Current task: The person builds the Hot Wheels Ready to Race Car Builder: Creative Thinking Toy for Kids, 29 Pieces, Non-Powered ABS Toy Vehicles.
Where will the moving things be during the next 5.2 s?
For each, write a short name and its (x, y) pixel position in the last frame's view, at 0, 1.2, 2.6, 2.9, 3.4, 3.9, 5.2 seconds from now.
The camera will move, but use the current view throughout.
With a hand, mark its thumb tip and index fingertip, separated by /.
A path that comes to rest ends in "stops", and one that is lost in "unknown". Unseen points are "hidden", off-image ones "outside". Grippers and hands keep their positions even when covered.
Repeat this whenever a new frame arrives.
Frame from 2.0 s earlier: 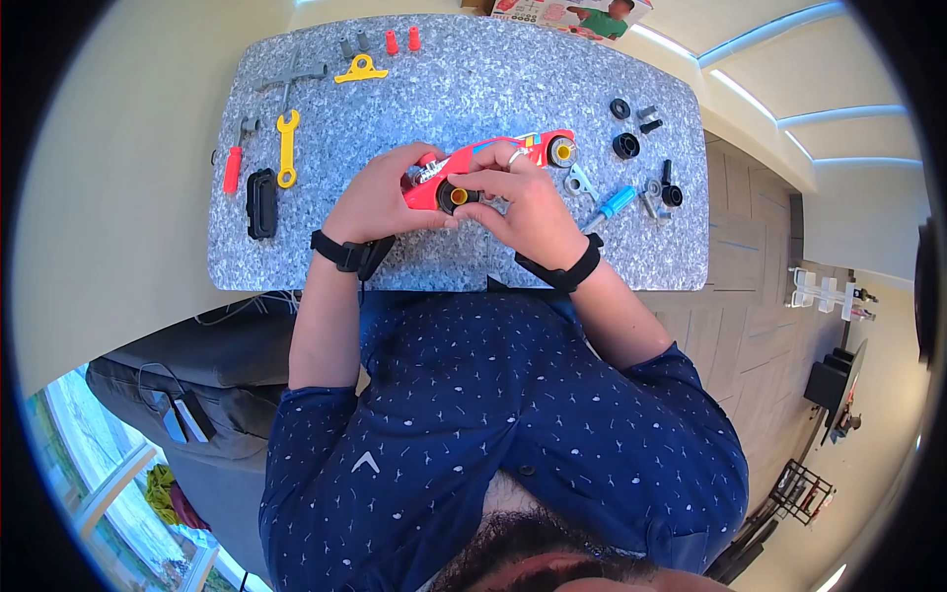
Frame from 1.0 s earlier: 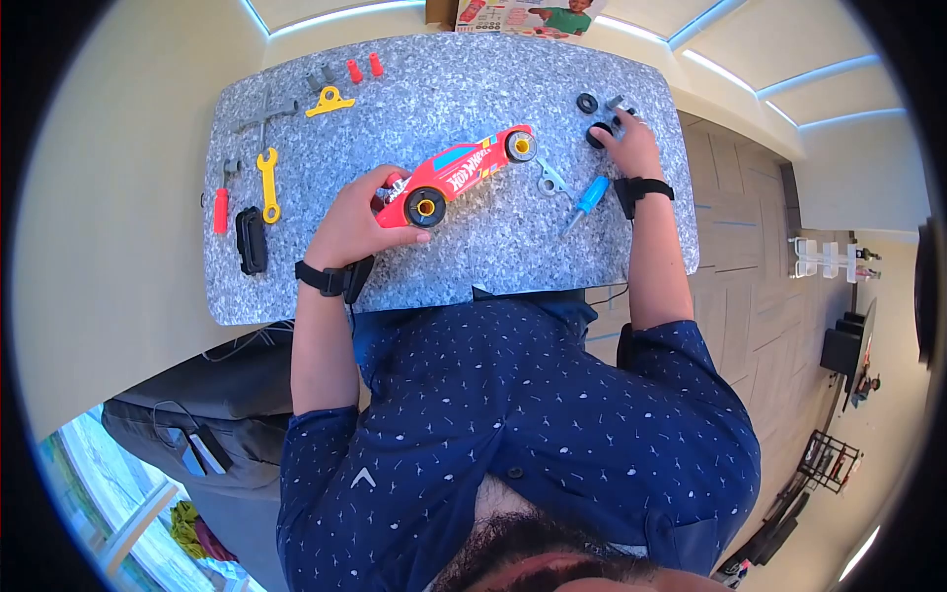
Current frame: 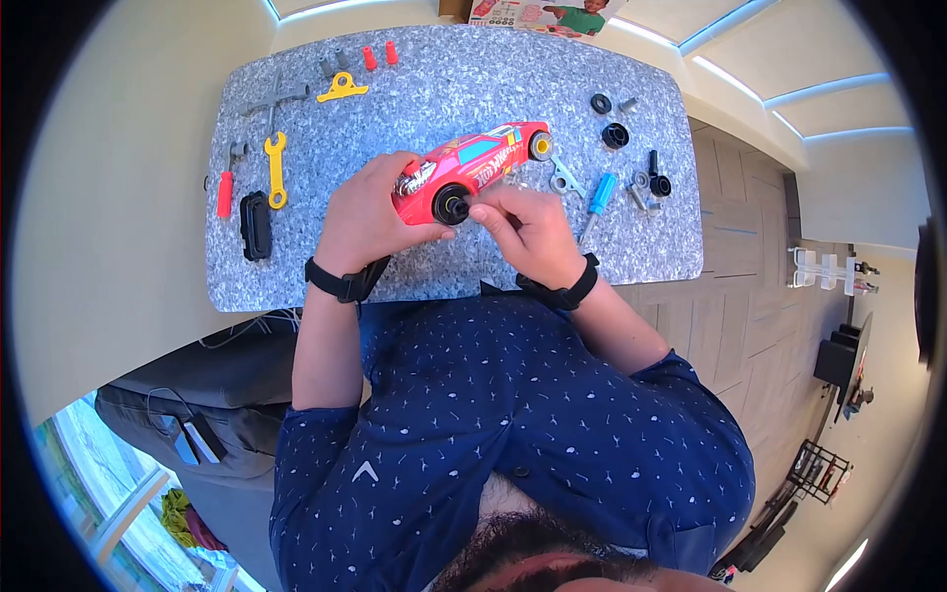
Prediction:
blue-handled screwdriver: (599, 200) (533, 200) (529, 219) (526, 223) (523, 224) (525, 225) (681, 189)
right hand: (475, 217)/(489, 220) (559, 218)/(558, 195) (529, 227)/(553, 158) (525, 237)/(548, 170) (526, 235)/(547, 171) (527, 238)/(540, 187) (665, 188)/(677, 182)

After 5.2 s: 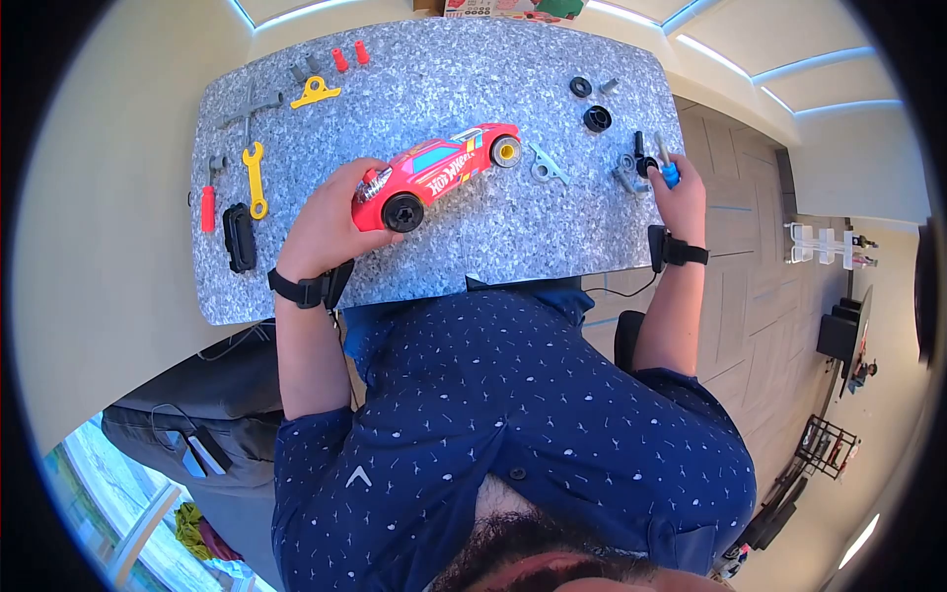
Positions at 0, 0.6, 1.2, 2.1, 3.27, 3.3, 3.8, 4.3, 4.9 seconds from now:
blue-handled screwdriver: (669, 170) (664, 185) (616, 173) (593, 167) (569, 182) stops
gray bolt: (624, 181) (624, 181) (582, 161) (520, 143) (523, 157) stops
left hand: (398, 239)/(388, 168) (399, 240)/(387, 170) (401, 239)/(388, 171) (410, 233)/(387, 165) (426, 232)/(402, 167) stops
right hand: (651, 170)/(664, 163) (642, 187)/(659, 174) (573, 170)/(579, 153) (594, 183)/(594, 148) (562, 183)/(584, 147) (562, 184)/(585, 146) (558, 186)/(574, 153) (558, 181)/(568, 155) (548, 195)/(557, 177)

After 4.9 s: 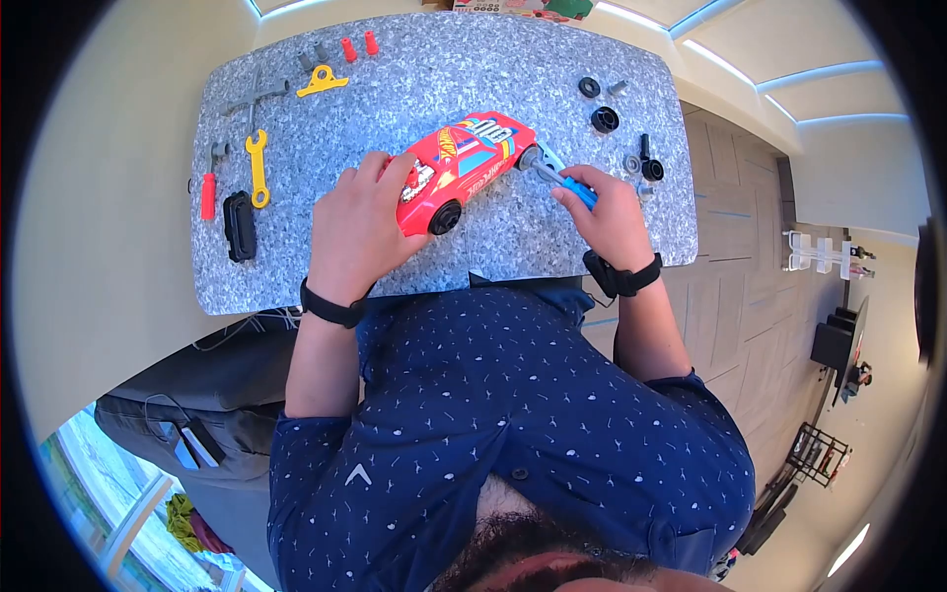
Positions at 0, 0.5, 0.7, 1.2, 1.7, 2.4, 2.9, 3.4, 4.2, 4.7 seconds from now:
red toy car body: (463, 163) (443, 157) (446, 165) (437, 181) (443, 171) (438, 158) (441, 161) (437, 159) stops
blue-handled screwdriver: (573, 186) (578, 177) (550, 154) (529, 217) (603, 116) (567, 148) (537, 154) (629, 160) (613, 103) (583, 143)
gray bolt: (531, 158) (507, 194) (507, 194) hidden hidden hidden hidden hidden hidden hidden
large black wheel: (604, 118) (604, 118) (604, 118) (604, 118) (599, 123) (527, 140) (494, 136) (482, 137) stops
black wheel ring: (589, 87) (589, 87) (589, 87) (589, 87) (589, 87) (589, 87) (589, 87) (589, 87) (574, 93) (530, 136)
left hand: (430, 226)/(414, 159) (370, 196)/(394, 138) (367, 198)/(402, 148) (383, 166)/(380, 118) (436, 233)/(433, 156) (430, 226)/(413, 127) (418, 207)/(420, 138) (396, 201)/(413, 143) stops
right hand: (556, 193)/(566, 176) (551, 175)/(558, 157) (521, 154)/(525, 136) (506, 228)/(510, 222) (589, 132)/(600, 103) (520, 167)/(526, 119) (492, 167)/(503, 124) (602, 157)/(612, 145) (575, 109)/(574, 78) (534, 163)/(528, 118)

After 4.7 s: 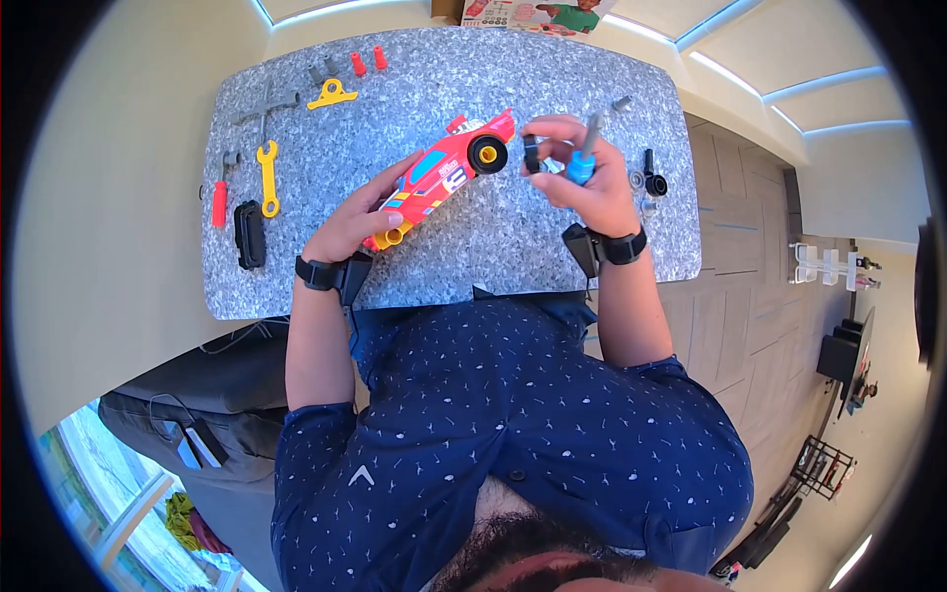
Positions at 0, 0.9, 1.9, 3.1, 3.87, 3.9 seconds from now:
blue-handled screwdriver: (583, 161) (526, 164) (603, 177) (616, 150) (577, 151) (582, 150)
black wheel ring: (531, 154) (486, 153) (487, 163) stops
black bolt: (650, 161) (650, 161) (650, 161) hidden (542, 141) (538, 138)
right hand: (536, 181)/(530, 137) (481, 176)/(501, 144) (571, 169)/(582, 145) (600, 151)/(602, 140) (546, 150)/(543, 138) (547, 148)/(542, 137)

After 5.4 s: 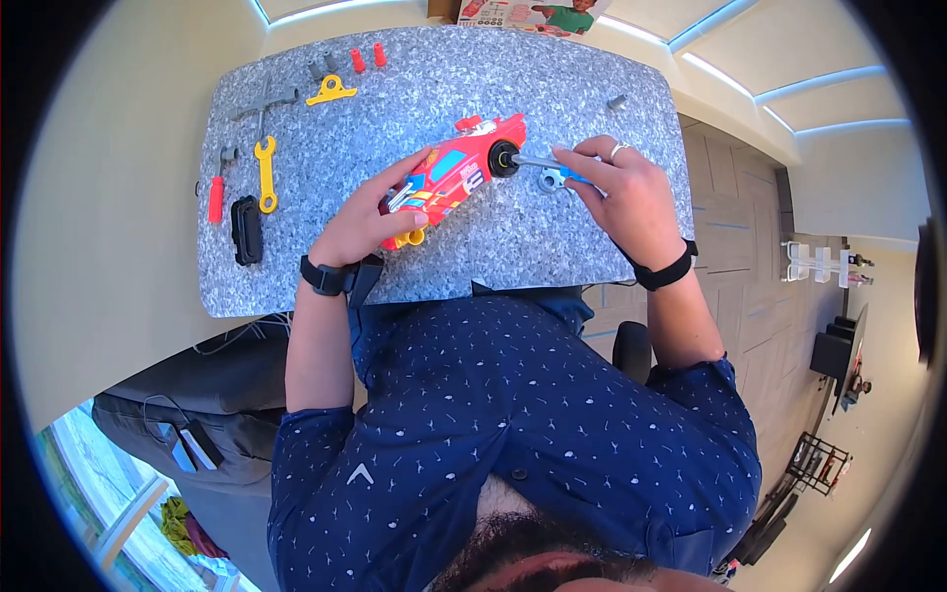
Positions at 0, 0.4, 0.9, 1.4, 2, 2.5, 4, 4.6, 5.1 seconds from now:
red toy car body: (451, 172) (454, 174) (447, 172) (449, 172) (451, 173) (450, 170) (453, 146) (450, 147) (457, 151)
blue-handled screwdriver: (565, 170) (560, 186) (542, 202) (542, 201) (537, 203) (549, 207) (493, 217) (657, 212) (650, 186)
black bolt: (507, 158) (511, 168) (499, 173) (499, 173) (497, 174) (499, 109) stops
small black wheel: (651, 181) (651, 181) (651, 181) (651, 181) (651, 181) (651, 181) (444, 206) (436, 211) (436, 211)
left hand: (428, 220)/(427, 151) (443, 236)/(431, 149) (441, 239)/(431, 148) (440, 242)/(432, 150) (442, 246)/(433, 152) (442, 244)/(430, 150) (409, 161)/(425, 135) (402, 173)/(415, 143) (453, 240)/(424, 138)
right hand: (575, 185)/(562, 160) (562, 187)/(566, 162) (541, 197)/(547, 174) (539, 194)/(537, 178) (534, 198)/(533, 184) (538, 207)/(542, 195) (451, 238)/(445, 185) (636, 197)/(649, 185) (631, 196)/(648, 182)

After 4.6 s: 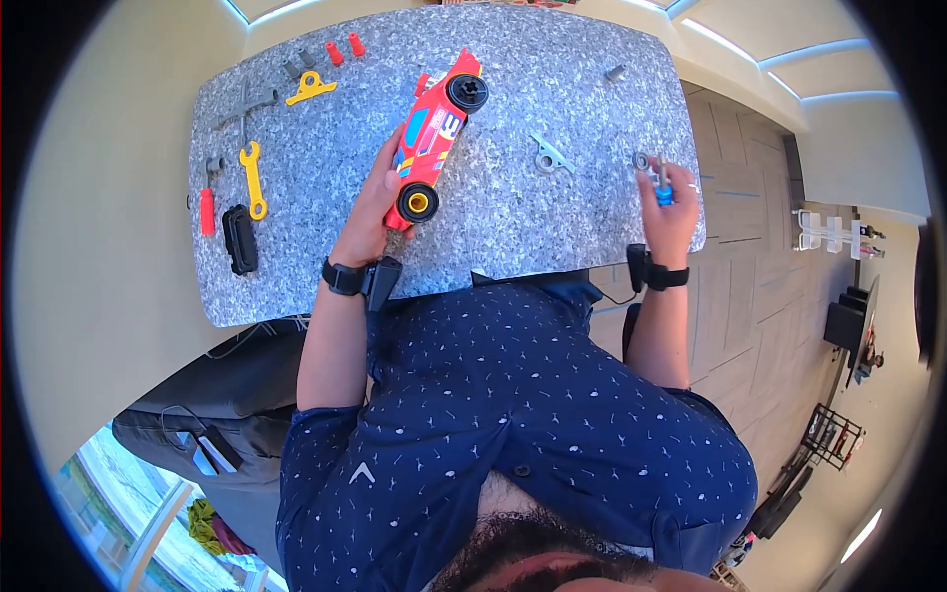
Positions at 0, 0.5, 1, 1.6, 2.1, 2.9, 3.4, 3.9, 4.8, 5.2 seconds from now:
red toy car body: (434, 136) (441, 141) (436, 139) (438, 140) (443, 134) (441, 135) (443, 136) (436, 137) (438, 138) (453, 143)
blue-handled screwdriver: (663, 191) (655, 160) (643, 141) (605, 147) (467, 198) (474, 204) (472, 205) (636, 194) (599, 123) (523, 214)
gray wheel ring: (641, 160) (641, 159) (630, 147) (556, 152) (420, 215) stops
gray bolt: (614, 73) (614, 73) (614, 73) (614, 73) (614, 73) (614, 73) (614, 73) (614, 73) (559, 106) (453, 215)
left hand: (382, 171)/(398, 134) (442, 236)/(406, 129) (436, 232)/(404, 129) (438, 234)/(404, 126) (444, 238)/(408, 126) (444, 235)/(408, 124) (445, 232)/(411, 126) (440, 229)/(406, 126) (443, 232)/(405, 124) (455, 238)/(416, 125)
right hand: (639, 175)/(653, 162) (635, 172)/(653, 157) (627, 151)/(643, 140) (564, 152)/(563, 136) (444, 208)/(439, 190) (439, 222)/(438, 194) (440, 231)/(439, 193) (617, 173)/(629, 152) (564, 119)/(557, 104) (485, 227)/(466, 217)

